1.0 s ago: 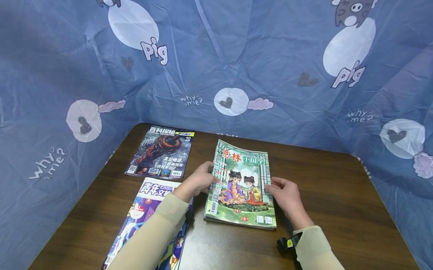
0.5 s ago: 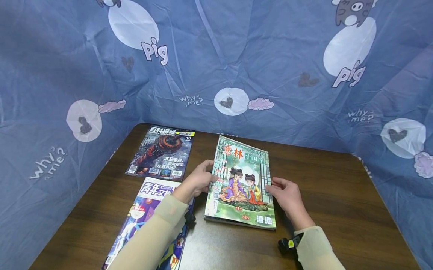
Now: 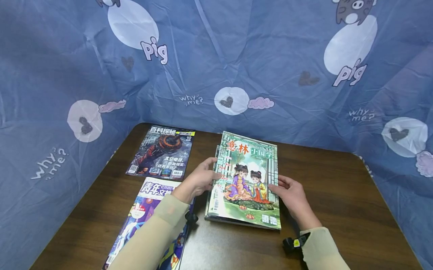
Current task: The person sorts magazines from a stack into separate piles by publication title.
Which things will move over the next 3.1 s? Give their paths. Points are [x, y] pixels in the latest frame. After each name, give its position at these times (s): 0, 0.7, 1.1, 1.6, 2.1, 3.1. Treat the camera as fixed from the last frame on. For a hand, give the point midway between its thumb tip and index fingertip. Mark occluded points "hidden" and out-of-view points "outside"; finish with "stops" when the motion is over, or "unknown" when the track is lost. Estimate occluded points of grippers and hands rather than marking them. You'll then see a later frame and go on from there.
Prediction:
green magazine with two cartoon girls: [246, 181] [254, 180] [259, 180] [268, 181] [278, 182] [300, 182]
left hand: [219, 165] [225, 166] [229, 166] [236, 166] [246, 166] [265, 167]
right hand: [268, 178] [275, 179] [278, 180] [285, 180] [294, 181] [314, 180]

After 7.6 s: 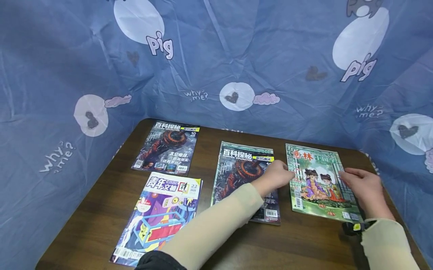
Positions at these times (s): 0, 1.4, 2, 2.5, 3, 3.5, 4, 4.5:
left hand: [283, 174] [239, 157] [220, 158] [217, 159] [216, 162] stops
right hand: [334, 168] [294, 163] [281, 166] [278, 168] [277, 171] [276, 172] [274, 174] [273, 176]

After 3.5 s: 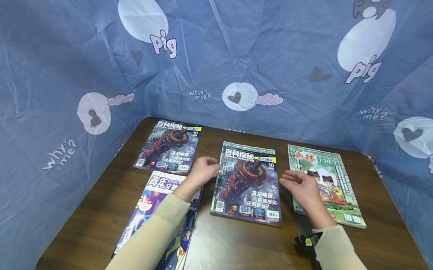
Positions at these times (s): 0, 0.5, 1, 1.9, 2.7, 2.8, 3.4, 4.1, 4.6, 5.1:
right hand: [278, 173] [276, 175] [275, 177] [273, 177] [273, 178] [273, 178] [274, 179] [271, 181] [273, 178] [273, 176]

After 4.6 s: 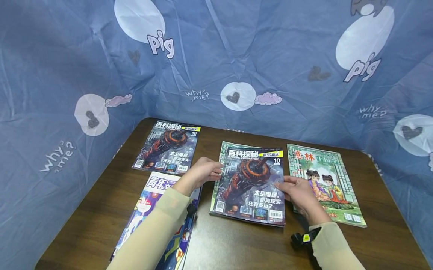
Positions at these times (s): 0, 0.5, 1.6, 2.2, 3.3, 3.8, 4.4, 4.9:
dark science magazine with red machine cover: [251, 184] [251, 183] [249, 176] [245, 174] [225, 165] [211, 162] [199, 157] [192, 152]
left hand: [219, 165] [222, 169] [220, 165] [216, 163] [197, 155] [185, 152] [175, 149] [169, 144]
right hand: [272, 178] [273, 176] [272, 170] [267, 171] [247, 162] [235, 158] [223, 152] [215, 149]

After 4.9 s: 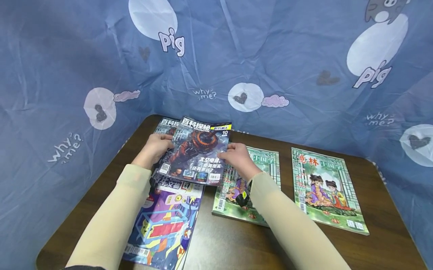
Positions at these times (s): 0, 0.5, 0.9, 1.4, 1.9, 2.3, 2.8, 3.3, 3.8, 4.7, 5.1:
dark science magazine with red machine cover: [197, 151] [190, 148] [185, 146] stops
left hand: [174, 142] [168, 141] [165, 140] [162, 138] [162, 138] [161, 138] [159, 136] [162, 136] [176, 129] [204, 130] [212, 136]
right hand: [220, 148] [213, 147] [208, 146] [205, 145] [203, 146] [203, 147] [202, 147] [205, 143] [208, 138] [233, 135] [253, 140]

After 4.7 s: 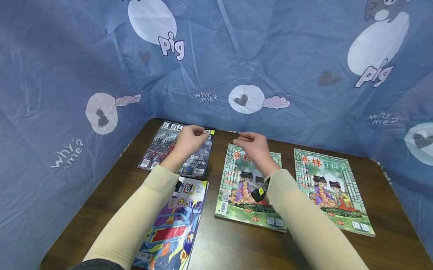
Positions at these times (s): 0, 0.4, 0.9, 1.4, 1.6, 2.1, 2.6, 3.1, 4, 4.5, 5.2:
left hand: [205, 132] [213, 138] [219, 152] [219, 160] [220, 163] [221, 163] [222, 164] [222, 163] [224, 170] [225, 174] [228, 174]
right hand: [234, 137] [254, 141] [273, 155] [276, 166] [276, 168] [278, 172] [279, 173] [279, 174] [277, 178] stops

